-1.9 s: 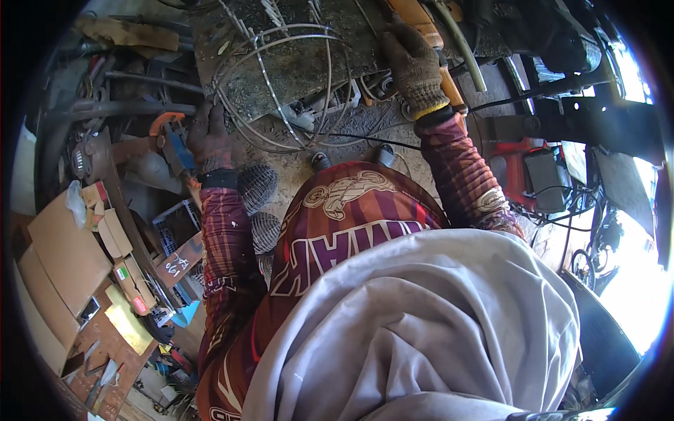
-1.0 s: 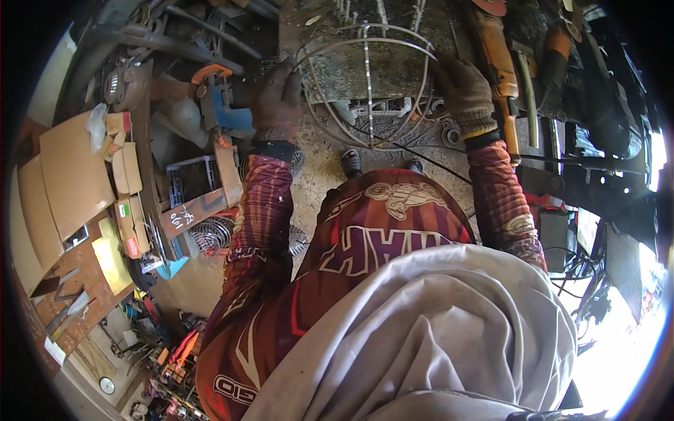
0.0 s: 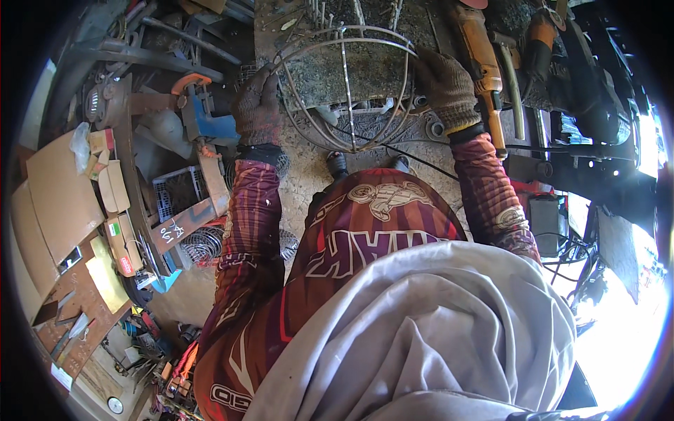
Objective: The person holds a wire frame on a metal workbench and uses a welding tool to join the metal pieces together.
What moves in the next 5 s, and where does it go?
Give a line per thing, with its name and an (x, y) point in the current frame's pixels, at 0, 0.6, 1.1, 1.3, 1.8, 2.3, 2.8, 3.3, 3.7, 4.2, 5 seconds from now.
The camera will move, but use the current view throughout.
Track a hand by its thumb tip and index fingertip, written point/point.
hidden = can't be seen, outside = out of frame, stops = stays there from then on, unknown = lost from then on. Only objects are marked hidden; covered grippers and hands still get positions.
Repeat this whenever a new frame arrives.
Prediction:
metal wire ring: (343, 94) (344, 93) (344, 92) (343, 91) (342, 91) (341, 91) (345, 91) (339, 87) (344, 92) (371, 39) (402, 202)
left hand: (274, 76)/(269, 67) (277, 76)/(268, 67) (313, 52)/(315, 36) (308, 53)/(313, 36) (310, 52)/(316, 37) (311, 49)/(314, 36) (310, 49)/(314, 35) (299, 50)/(302, 32) (274, 74)/(269, 62) (280, 90)/(278, 89) (258, 213)/(263, 210)
right hand: (415, 61)/(417, 50) (415, 66)/(417, 50) (414, 65)/(416, 50) (413, 68)/(414, 51) (414, 67)/(415, 51) (416, 64)/(417, 50) (416, 64)/(417, 49) (409, 63)/(416, 49) (412, 61)/(415, 49) (476, 75)/(454, 61) (506, 223)/(483, 206)

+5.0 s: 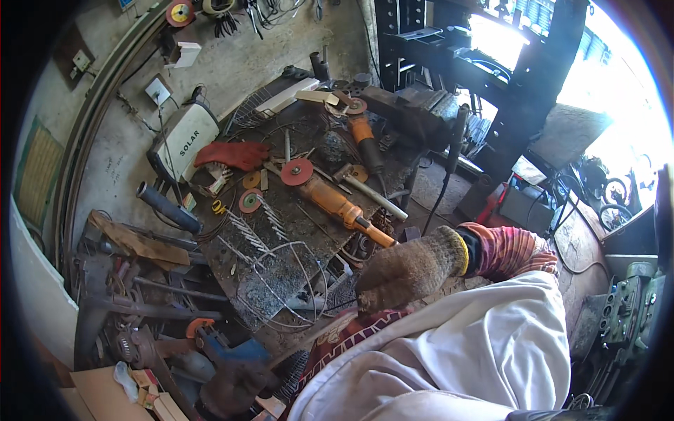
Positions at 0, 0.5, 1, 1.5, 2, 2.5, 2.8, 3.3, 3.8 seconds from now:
metal wire ring: (311, 337) (277, 292) (289, 290) stops
left hand: (253, 373)/(264, 376) (236, 307)/(233, 302) (249, 300)/(242, 293) (245, 308)/(239, 301) stops
right hand: (362, 305)/(364, 304) (302, 250)/(294, 240) (312, 241)/(308, 229) (312, 241)/(310, 228) (316, 234)/(312, 224) (314, 244)/(311, 235) (312, 243)/(310, 230) (313, 241)/(310, 228) (316, 230)/(312, 221)

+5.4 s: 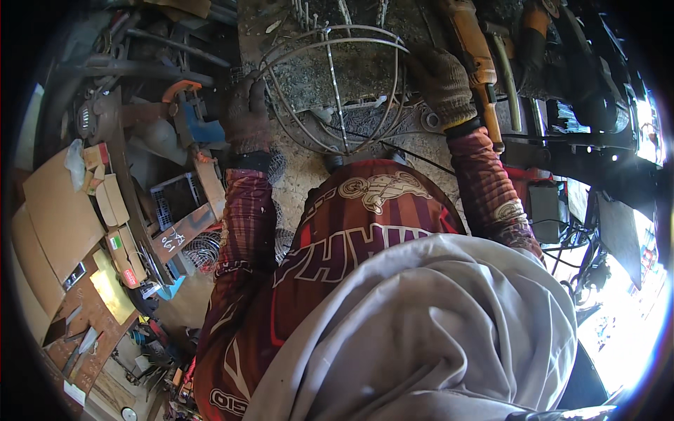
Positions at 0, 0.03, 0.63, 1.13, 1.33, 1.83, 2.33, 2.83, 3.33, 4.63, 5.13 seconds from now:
metal wire ring: (333, 97) (333, 97) (334, 96) (332, 95) (333, 97) (335, 97) (337, 96) (334, 97) (336, 96) (325, 85) (323, 79)
welding torch with black cable: hidden hidden hidden hidden hidden hidden hidden hidden hidden (596, 137) (603, 124)
left hand: (260, 81)/(256, 73) (260, 80)/(256, 73) (260, 82)/(255, 74) (258, 79)/(255, 72) (261, 78)/(257, 73) (265, 76)/(258, 64) (264, 74)/(259, 62) (265, 76)/(261, 60) (265, 74)/(260, 60) (249, 81)/(244, 65) (263, 82)/(262, 70)
right hand: (409, 59)/(411, 47) (409, 59)/(411, 47) (439, 60)/(447, 42) (409, 63)/(412, 46) (407, 60)/(410, 44) (406, 57)/(408, 43) (405, 58)/(409, 42) (437, 61)/(436, 46) (474, 66)/(475, 52) (573, 126)/(579, 139) (578, 125)/(585, 128)

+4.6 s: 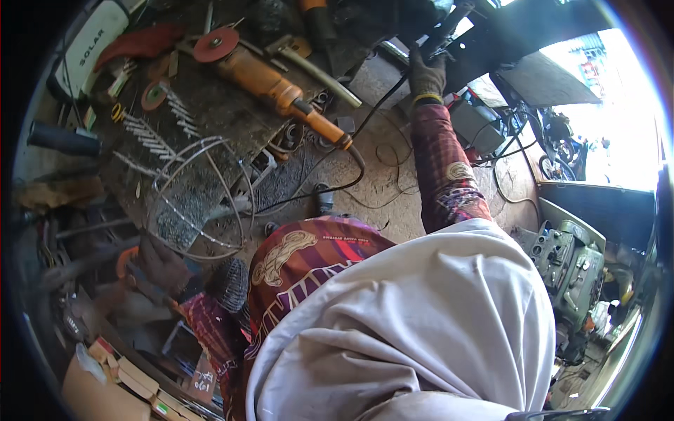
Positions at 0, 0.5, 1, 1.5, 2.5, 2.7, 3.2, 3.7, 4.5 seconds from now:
welding torch with black cable: (442, 34) (438, 17) (468, 0) (388, 20) (238, 110) (239, 110) (228, 135) (222, 145) (221, 151)
left hand: (152, 238)/(142, 229) (159, 234)/(154, 225) (157, 233)/(148, 221) (154, 226)/(145, 218) (160, 233)/(149, 219) stops
right hand: (415, 47)/(433, 50) (419, 41)/(428, 37) (453, 39)/(450, 23) (402, 73)/(394, 46) (273, 141)/(257, 120) (275, 143)/(258, 120) (259, 156)/(241, 131) (247, 167)/(235, 133) (254, 177)/(225, 133)

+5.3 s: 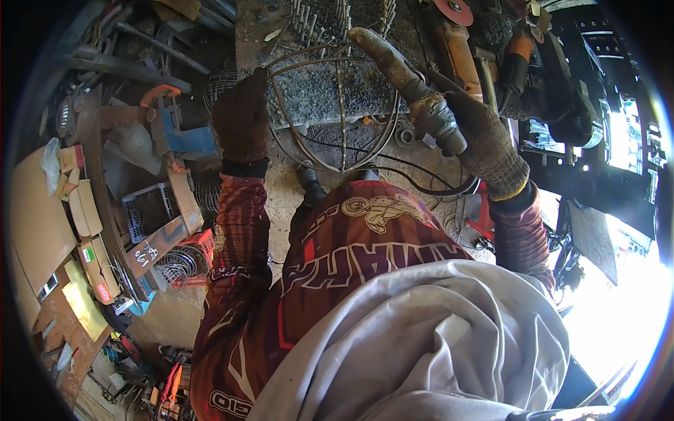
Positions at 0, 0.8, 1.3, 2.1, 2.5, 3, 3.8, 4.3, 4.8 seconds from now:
welding torch with black cable: (415, 87) (449, 81) (418, 85) (448, 80) (424, 84) (420, 87) (437, 82) (427, 86) (423, 88)
right hand: (430, 132)/(430, 77) (450, 120)/(449, 87) (433, 119)/(431, 77) (452, 117)/(448, 85) (434, 135)/(433, 78) (432, 117)/(430, 75) (446, 122)/(441, 88) (439, 129)/(433, 80) (437, 123)/(430, 86)

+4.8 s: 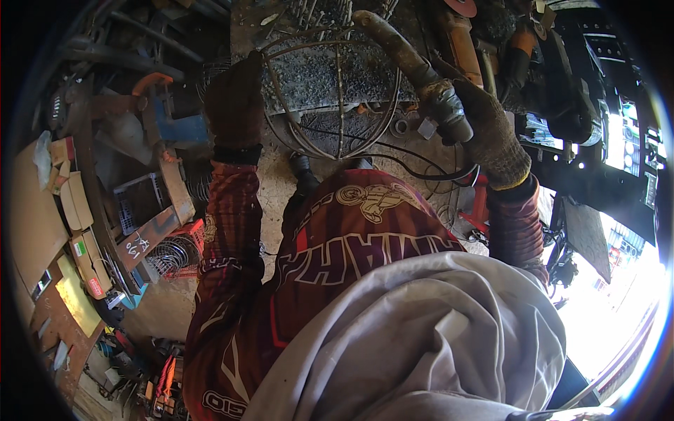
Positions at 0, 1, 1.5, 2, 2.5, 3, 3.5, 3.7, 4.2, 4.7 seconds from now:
welding torch with black cable: (424, 76) (431, 73) (424, 75) (421, 74) (434, 72) (436, 71) (438, 70) (432, 70) (434, 67) (443, 64)
left hand: (257, 70)/(259, 55) (251, 74)/(253, 58) (251, 69)/(253, 57) (253, 70)/(248, 54) (250, 70)/(243, 53) (256, 63)/(247, 42) (254, 64)/(248, 43) (256, 63)/(251, 42) (259, 61)/(258, 43) (260, 64)/(261, 46)
right hand: (437, 112)/(431, 75) (446, 104)/(441, 60) (435, 114)/(434, 65) (434, 109)/(431, 64) (456, 110)/(451, 72) (456, 106)/(455, 66) (456, 106)/(459, 69) (448, 107)/(444, 63) (449, 122)/(438, 60) (459, 97)/(457, 62)

